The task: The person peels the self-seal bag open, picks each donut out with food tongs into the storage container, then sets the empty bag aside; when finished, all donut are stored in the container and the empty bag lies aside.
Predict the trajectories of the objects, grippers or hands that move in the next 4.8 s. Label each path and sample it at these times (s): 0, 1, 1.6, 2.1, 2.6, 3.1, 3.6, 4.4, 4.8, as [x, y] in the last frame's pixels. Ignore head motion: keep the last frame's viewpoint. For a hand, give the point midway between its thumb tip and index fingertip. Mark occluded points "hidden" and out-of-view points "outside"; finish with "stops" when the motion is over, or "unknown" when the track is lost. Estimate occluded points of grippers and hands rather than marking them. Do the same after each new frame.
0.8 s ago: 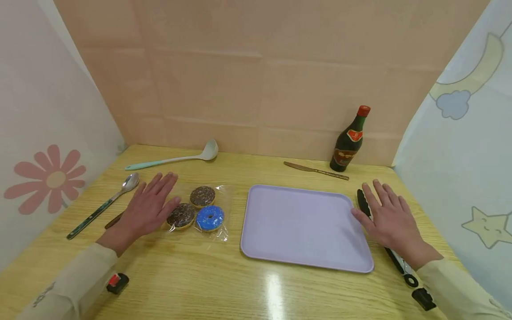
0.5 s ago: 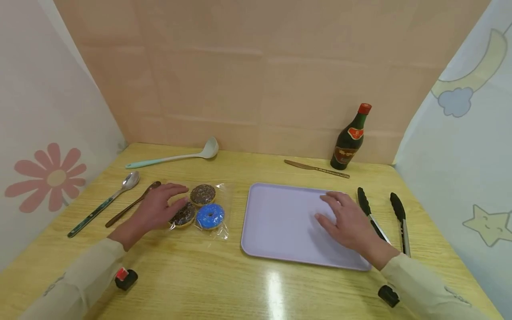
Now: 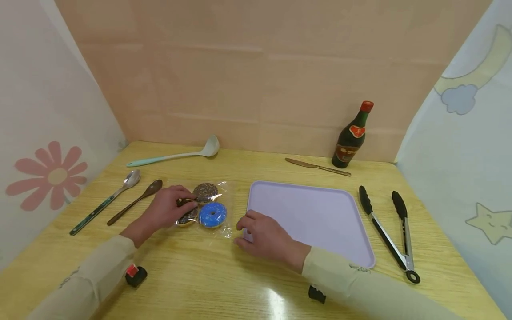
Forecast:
right hand: [240, 239] [229, 240] [234, 238] [246, 237] [232, 224] [233, 220] [245, 220] [235, 208] [236, 207]

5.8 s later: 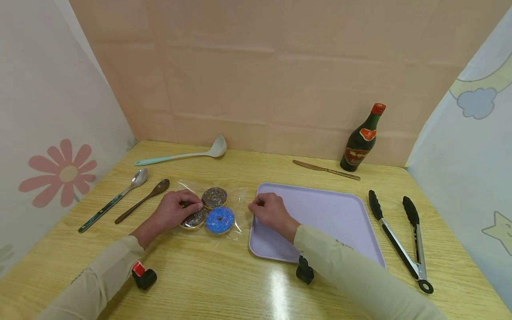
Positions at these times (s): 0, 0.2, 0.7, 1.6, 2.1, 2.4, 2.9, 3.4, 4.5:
right hand: [254, 209] [251, 204] [242, 202] [251, 196] [258, 196] [262, 196] [251, 216] [253, 219] [372, 242]

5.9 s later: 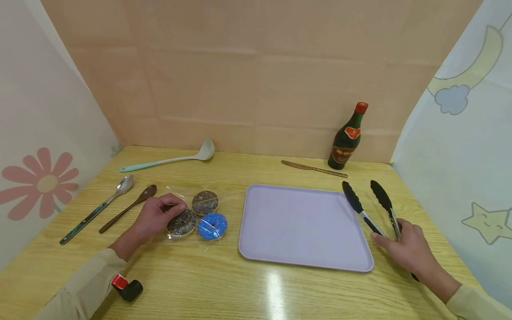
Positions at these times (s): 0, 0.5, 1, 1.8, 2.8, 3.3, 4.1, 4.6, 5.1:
black and steel food tongs: [386, 227] [322, 222] [284, 229] [274, 228] [269, 229] [265, 228] [270, 230] stops
blue frosted donut: [212, 226] [212, 226] [212, 226] [213, 229] [213, 232] [214, 232] [219, 224] [220, 225] [223, 228]
right hand: [392, 230] [335, 232] [299, 235] [288, 231] [282, 228] [279, 228] [284, 233] [286, 227] [288, 231]

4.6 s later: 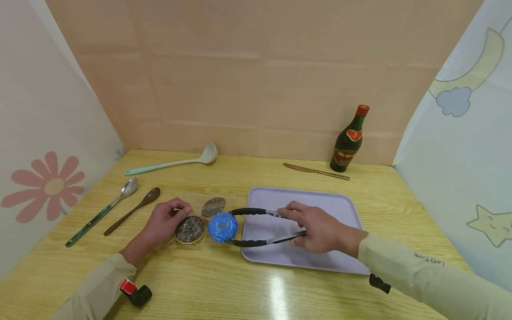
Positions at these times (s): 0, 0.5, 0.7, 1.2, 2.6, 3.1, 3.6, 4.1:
black and steel food tongs: [272, 228] [274, 230] [275, 229] [274, 231] [320, 227] [319, 224] [319, 223] [302, 232]
blue frosted donut: [222, 228] [225, 230] [225, 230] [225, 230] [274, 207] stops
right hand: [288, 229] [290, 233] [291, 231] [290, 233] [336, 233] [334, 231] [335, 231] [319, 240]

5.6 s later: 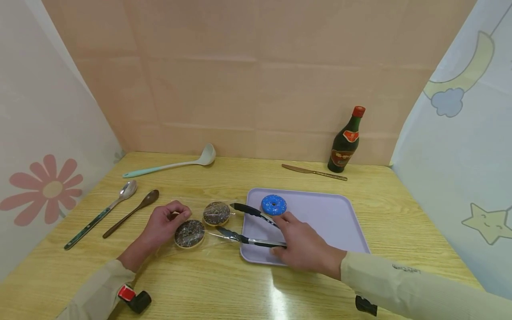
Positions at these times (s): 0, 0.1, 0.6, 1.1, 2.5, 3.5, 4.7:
black and steel food tongs: [258, 230] [257, 230] [255, 231] [254, 230] [314, 255] [346, 238] [314, 231]
chocolate sprinkle donut: [217, 214] [217, 214] [217, 214] [217, 214] [268, 228] [305, 209] [304, 209]
right hand: [273, 235] [272, 235] [268, 234] [268, 235] [333, 268] [366, 252] [331, 242]

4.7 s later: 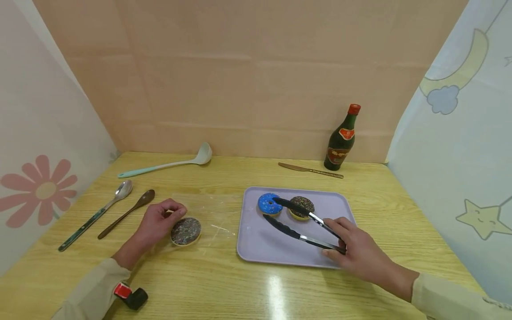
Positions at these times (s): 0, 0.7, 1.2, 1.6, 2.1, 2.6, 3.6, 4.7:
black and steel food tongs: [310, 229] [267, 227] [247, 228] [243, 229] [239, 232] [240, 232] [311, 239] [379, 241]
chocolate sprinkle donut: [186, 231] [186, 231] [186, 231] [186, 231] [185, 235] [185, 233] [260, 216] [332, 209]
right hand: [327, 240] [283, 233] [264, 230] [259, 230] [253, 234] [253, 235] [328, 249] [399, 257]

